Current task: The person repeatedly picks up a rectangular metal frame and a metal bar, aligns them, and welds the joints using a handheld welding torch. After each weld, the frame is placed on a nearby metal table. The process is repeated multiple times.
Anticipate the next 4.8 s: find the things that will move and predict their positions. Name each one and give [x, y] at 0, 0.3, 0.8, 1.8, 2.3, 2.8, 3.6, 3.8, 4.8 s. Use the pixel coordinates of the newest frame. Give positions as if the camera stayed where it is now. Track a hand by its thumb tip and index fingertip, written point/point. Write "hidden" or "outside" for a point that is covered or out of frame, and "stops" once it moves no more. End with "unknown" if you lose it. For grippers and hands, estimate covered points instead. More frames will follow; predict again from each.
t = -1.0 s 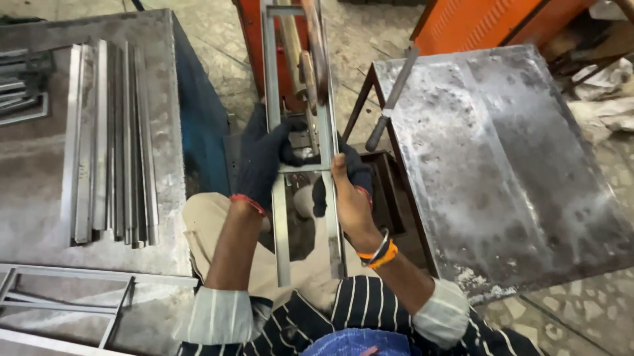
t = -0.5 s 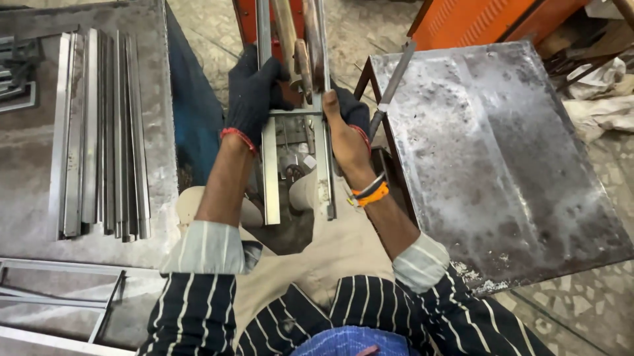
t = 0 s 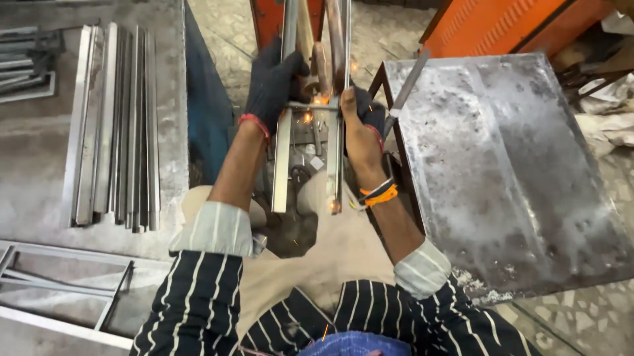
ladder-shaped rectangular metal frame: [315, 42] [313, 88] [314, 168] [86, 223] outside outside stops
flat steel gauge plate with thin rod: [341, 97] [338, 148] [334, 217] [191, 220] [191, 251] [190, 199] [224, 211] [226, 215] [257, 156]
long steel angle bar: [153, 129] [153, 129] [153, 129] [153, 129] [153, 129] [153, 129] [153, 129] [165, 141] [208, 99]
left hand: [297, 61]/[297, 58] [293, 109]/[293, 94] [287, 190]/[281, 155] [135, 219]/[121, 213] outside [77, 329]/[48, 335] [184, 222]/[170, 221] [189, 229]/[184, 230] [251, 173]/[252, 169]
right hand: [344, 97]/[337, 105] [345, 158]/[335, 152] [334, 242]/[319, 231] [196, 225]/[218, 221] [206, 257]/[212, 266] [201, 234]/[193, 224] [232, 233]/[226, 234] [233, 236]/[227, 236] [272, 189]/[272, 186]

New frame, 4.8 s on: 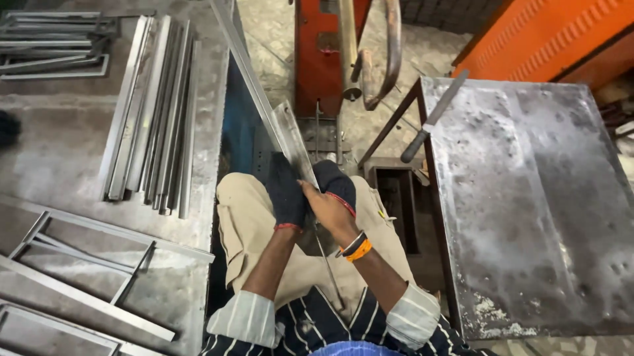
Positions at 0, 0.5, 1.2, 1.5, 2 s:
flat steel gauge plate with thin rod: [295, 150] [337, 67] [269, 160] [237, 165] [237, 180]
long steel angle bar: [254, 91] [326, 100] [261, 173] [236, 180] [233, 195]
left hand: [287, 165]/[287, 162] [338, 206]/[326, 195] [243, 132]/[260, 136] [210, 139]/[235, 146] [176, 190]/[178, 188]
right hand: [306, 184]/[305, 181] [329, 114]/[329, 126] [288, 195]/[283, 199] [278, 199]/[258, 216] [276, 199]/[259, 226]

